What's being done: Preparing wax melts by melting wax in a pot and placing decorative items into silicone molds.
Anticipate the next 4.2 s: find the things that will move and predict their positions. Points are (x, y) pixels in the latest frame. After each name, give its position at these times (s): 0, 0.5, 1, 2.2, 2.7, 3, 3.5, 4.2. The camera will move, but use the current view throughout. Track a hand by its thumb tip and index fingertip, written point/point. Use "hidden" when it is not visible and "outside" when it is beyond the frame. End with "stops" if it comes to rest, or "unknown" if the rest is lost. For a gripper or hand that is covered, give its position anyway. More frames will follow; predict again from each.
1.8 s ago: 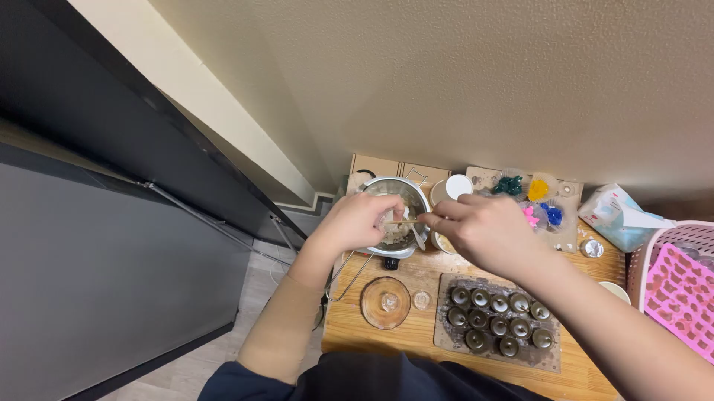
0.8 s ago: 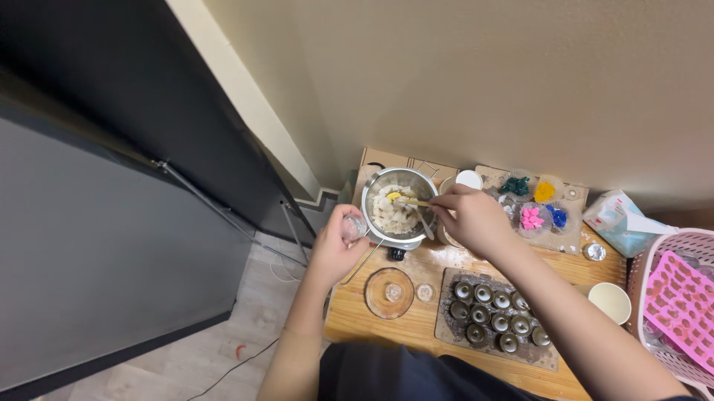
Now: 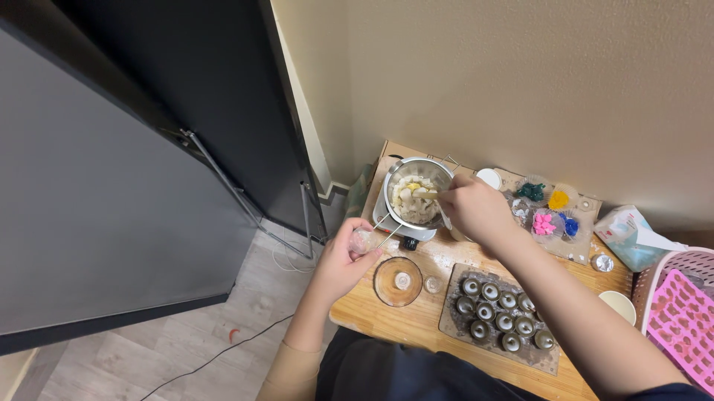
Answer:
flat wooden stick: (426, 195) (427, 185) (431, 190) (508, 216) stops
small clear plastic cup: (361, 242) (360, 247) (371, 247) (421, 280) (427, 277) (498, 271) outside hidden
small clear tealight cup: (432, 284) (432, 284) (432, 284) (432, 284) (444, 280) (497, 279) outside outside
left hand: (381, 251)/(370, 231) (379, 257)/(370, 237) (389, 260)/(383, 237) (432, 299)/(423, 263) (435, 290)/(429, 267) (510, 286)/(502, 260) outside outside
right hand: (445, 205)/(441, 203) (449, 182)/(452, 184) (449, 186)/(453, 183) (470, 286)/(485, 265) (450, 296)/(458, 273) (512, 295)/(525, 270) outside outside

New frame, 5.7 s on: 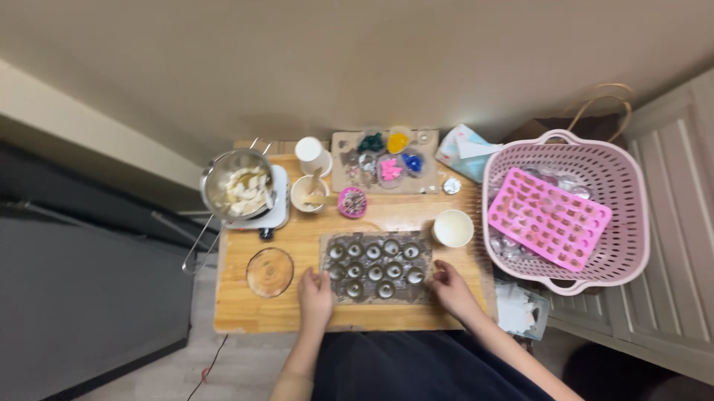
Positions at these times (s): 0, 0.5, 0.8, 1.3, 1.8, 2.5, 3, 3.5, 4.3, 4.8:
cardboard tray of green candles: (376, 267) (372, 279) (373, 280) (398, 253) (422, 230) (423, 223) (424, 224) (433, 215) (554, 196) (547, 204)
pink silicone mold: (549, 218) (549, 218) (549, 218) (549, 218) (515, 215) (514, 226) (512, 228) (551, 227) (687, 335) (668, 335)
left hand: (325, 272)/(311, 268) (322, 285)/(325, 280) (327, 295)/(321, 274) (327, 269)/(327, 241) (347, 248)/(343, 219) (351, 243)/(347, 214) (355, 239)/(350, 212) (363, 230)/(359, 201) (489, 182)/(492, 161) (489, 189)/(490, 169)
right hand: (429, 282)/(435, 263) (435, 275)/(432, 269) (435, 275)/(433, 273) (513, 258)/(501, 257) (517, 203)/(542, 191) (556, 228)/(573, 233) (551, 235)/(556, 240) (602, 239)/(602, 235) outside outside

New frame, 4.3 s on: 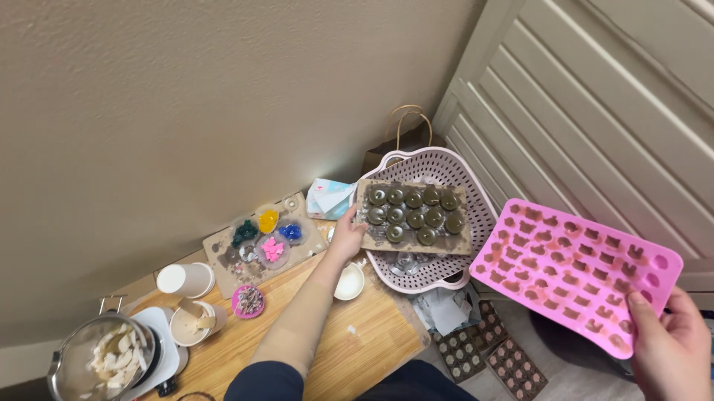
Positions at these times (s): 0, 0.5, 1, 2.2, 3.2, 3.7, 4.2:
pink silicone mold: (575, 273) (563, 278) (559, 271) (314, 373) (330, 375) (328, 381) (327, 373)
left hand: (367, 225)/(361, 204) (369, 231)/(363, 212) (372, 228)/(361, 200) (275, 393)/(283, 390) (283, 388)/(280, 380) (300, 366)/(300, 360) (295, 350)/(301, 343)
right hand: (638, 296)/(640, 292) (623, 299)/(622, 292) (618, 290)/(617, 282) (355, 333)/(363, 311) (320, 330)/(332, 304) (292, 363)/(291, 347) (305, 336)/(307, 335)

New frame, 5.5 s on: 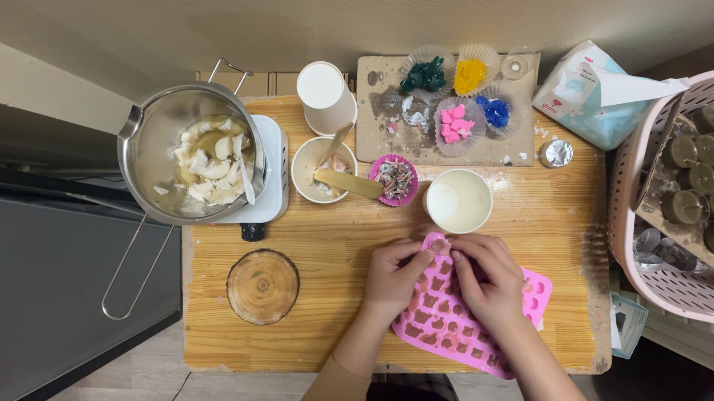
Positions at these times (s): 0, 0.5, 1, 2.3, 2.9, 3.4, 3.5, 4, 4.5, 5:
small pink wax shape: (440, 245) (442, 247) (439, 246) (488, 228) (438, 188) stops
left hand: (431, 254)/(436, 252) (430, 254)/(440, 252) (429, 256)/(438, 255) (426, 258)/(431, 245) (434, 261)/(445, 251) (435, 265)/(442, 248) (429, 267)/(435, 247) (399, 273)/(397, 259) (416, 277)/(409, 260) (416, 278)/(421, 273)
right hand: (456, 252)/(454, 241) (439, 261)/(451, 240) (438, 253)/(448, 237) (480, 236)/(493, 227) (448, 264)/(456, 240) (458, 257)/(463, 246) (471, 256)/(475, 246) (461, 194)/(466, 188) (474, 226)/(486, 231) (424, 283)/(430, 257)

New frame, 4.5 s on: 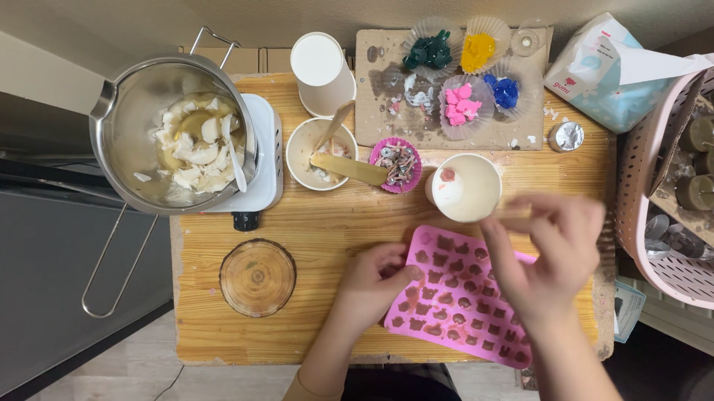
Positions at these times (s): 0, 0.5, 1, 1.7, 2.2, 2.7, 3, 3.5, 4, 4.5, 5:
small pink wax shape: hidden (427, 262) (430, 262) (484, 207) (434, 200) stops
small pink wax shape: hidden hidden hidden hidden hidden (425, 281) (426, 281) (446, 276) (429, 186) stops
left hand: (419, 271)/(411, 253) (419, 272)/(424, 267) (419, 273)/(423, 264) (413, 288)/(414, 270) (414, 296)/(406, 286) (416, 293)/(416, 288) (419, 293)/(421, 282) (416, 285)/(415, 273) (407, 306)/(410, 288) (410, 303)/(416, 303) (411, 301)/(416, 297)
right hand: (485, 221)/(499, 226) (428, 278)/(435, 251) (429, 279)/(434, 253) (485, 211)/(491, 201) (433, 292)/(433, 267) (421, 304)/(428, 268) (425, 294)/(432, 269) (442, 280)/(453, 264) (467, 239)/(480, 215) (420, 319)/(430, 278) (414, 316)/(425, 276)

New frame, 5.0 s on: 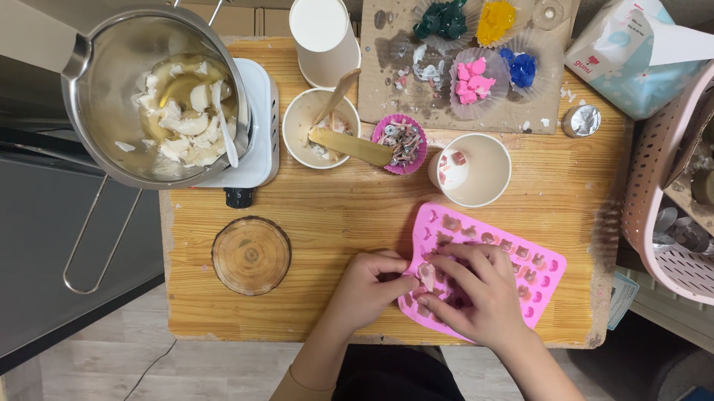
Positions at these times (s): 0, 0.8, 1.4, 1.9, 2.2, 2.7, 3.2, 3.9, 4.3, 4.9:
small pink wax shape: (426, 274) (427, 270) (427, 268) (497, 227) (461, 152) stops
left hand: (416, 283)/(421, 278) (417, 278)/(417, 277) (419, 282)/(425, 277) (416, 276)/(420, 275) (414, 275)/(425, 264) (414, 276)/(427, 267) (411, 274)/(426, 262) (411, 273)/(425, 266) (411, 270)/(426, 263) (400, 260)/(409, 243)
right hand: (419, 298)/(433, 258) (425, 281)/(434, 258) (424, 276)/(433, 256) (487, 230)/(505, 218) (489, 207)/(504, 184) (426, 278)/(440, 248) (428, 277)/(436, 251) (429, 266)/(436, 252) (447, 265)/(451, 253) (491, 172)/(492, 154)

